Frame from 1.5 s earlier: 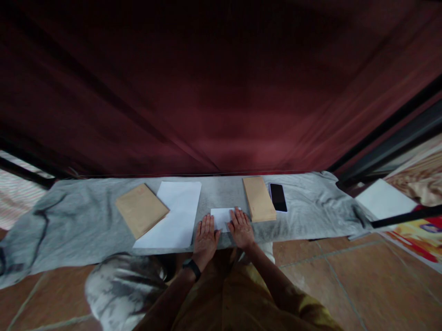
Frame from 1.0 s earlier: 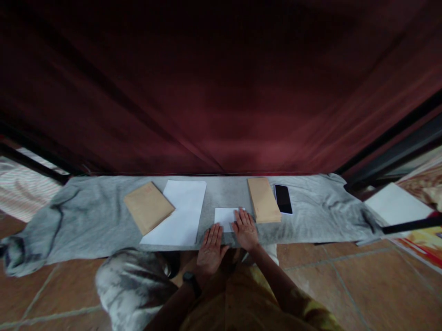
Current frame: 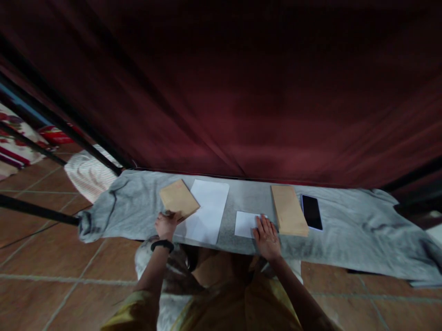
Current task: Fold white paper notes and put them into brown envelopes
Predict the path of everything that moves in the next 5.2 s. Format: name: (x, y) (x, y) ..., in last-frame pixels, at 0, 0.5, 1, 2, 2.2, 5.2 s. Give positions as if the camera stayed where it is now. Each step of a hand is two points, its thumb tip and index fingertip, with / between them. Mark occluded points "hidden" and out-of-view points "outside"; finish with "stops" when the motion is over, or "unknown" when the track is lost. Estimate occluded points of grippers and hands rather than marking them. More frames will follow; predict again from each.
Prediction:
brown envelope: (179, 200) (175, 202) (190, 208) (227, 222) (226, 231) (256, 282)
left hand: (177, 212)/(165, 213) (177, 217)/(174, 219) unknown
right hand: (255, 231)/(258, 218) (256, 230)/(258, 218) (256, 230)/(257, 218) (244, 230)/(240, 225) (249, 235)/(244, 233) unknown

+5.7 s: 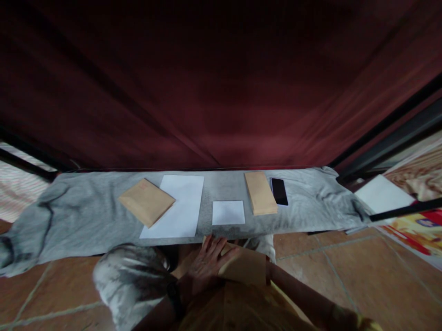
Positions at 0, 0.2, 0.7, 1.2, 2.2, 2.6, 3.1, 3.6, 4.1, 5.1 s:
folded white paper note: (229, 212) (229, 212) (229, 212) (232, 211) (243, 210) (239, 220) (243, 224) stops
brown envelope: (233, 263) (230, 257) (207, 238) (199, 227) (193, 224) (194, 224) (196, 226) (200, 227) (208, 228) (210, 229)
left hand: (224, 266)/(237, 250) (227, 269)/(237, 247) (207, 249)/(210, 224) (199, 236)/(194, 216) (196, 234)/(193, 211) (196, 234)/(195, 211) (198, 236)/(198, 213) (201, 240)/(203, 213) (207, 241)/(211, 214) (210, 243)/(214, 216)

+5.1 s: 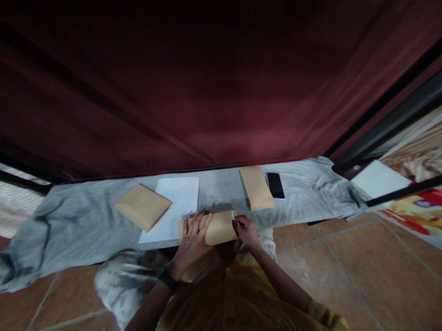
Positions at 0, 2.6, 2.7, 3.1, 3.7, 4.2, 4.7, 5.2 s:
brown envelope: (207, 229) (222, 197) stops
left hand: (209, 242)/(210, 215) (218, 216)/(218, 212) unknown
right hand: (236, 222)/(231, 223) (240, 220)/(238, 220) (239, 221)/(236, 217) (234, 223)/(228, 213) (234, 223)/(228, 215) (223, 215)/(218, 210) (220, 206)/(215, 200) (220, 212)/(214, 207)

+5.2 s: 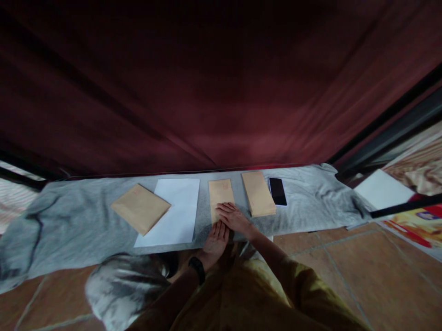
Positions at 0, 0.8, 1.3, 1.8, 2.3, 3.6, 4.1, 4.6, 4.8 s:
left hand: (221, 237)/(228, 228) (221, 237)/(229, 225) (220, 237)/(228, 225) (217, 234)/(226, 225) (213, 231)/(221, 221) (219, 242)/(218, 226) (230, 241)/(231, 225) (222, 241)/(224, 224) (223, 241)/(220, 225)
right hand: (220, 217)/(214, 212) (219, 198)/(216, 188) (227, 216)/(225, 205) (234, 228)/(229, 220) (236, 220)/(233, 221) (235, 236)/(232, 222) (236, 235)/(233, 222) (227, 237)/(225, 223) (230, 236)/(228, 222)

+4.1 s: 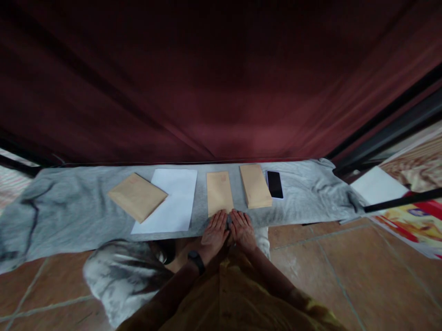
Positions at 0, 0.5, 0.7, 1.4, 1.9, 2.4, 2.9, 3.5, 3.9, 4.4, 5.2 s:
left hand: (225, 230)/(227, 215) (218, 230)/(221, 214) (219, 230)/(217, 214) (226, 230)/(224, 214) (215, 230)/(217, 214) (219, 231)/(217, 214) (218, 231)/(216, 214) (220, 228)/(216, 211) (222, 206)/(226, 202) (216, 208)/(217, 206) (223, 234)/(222, 215)
right hand: (232, 225)/(229, 213) (222, 226)/(221, 213) (225, 225)/(225, 213) (231, 224)/(229, 212) (221, 227)/(219, 213) (231, 224)/(230, 212) (232, 212)/(233, 209) (228, 206)/(226, 208) (227, 213)/(220, 202) (224, 223)/(219, 213) (230, 225)/(226, 214)

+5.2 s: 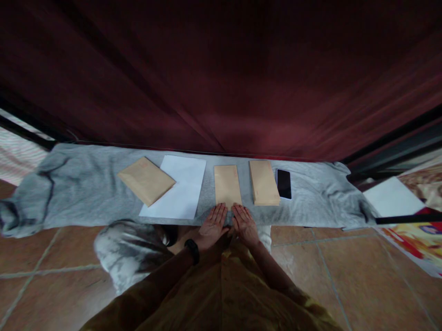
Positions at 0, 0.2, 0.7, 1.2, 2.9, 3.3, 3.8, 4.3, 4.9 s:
left hand: (227, 227)/(228, 208) (225, 228)/(226, 209) (222, 228)/(226, 209) (219, 228)/(219, 209) (229, 228)/(229, 208) (228, 228)/(228, 209) (228, 227)/(229, 209) (227, 226)/(229, 209) (222, 226)/(221, 209)
right hand: (234, 219)/(232, 208) (239, 220)/(237, 208) (227, 220)/(226, 209) (237, 220)/(236, 208) (220, 186)/(221, 178) (219, 187)/(218, 180) (231, 189)/(233, 179) (234, 214)/(232, 203) (241, 207)/(239, 203)

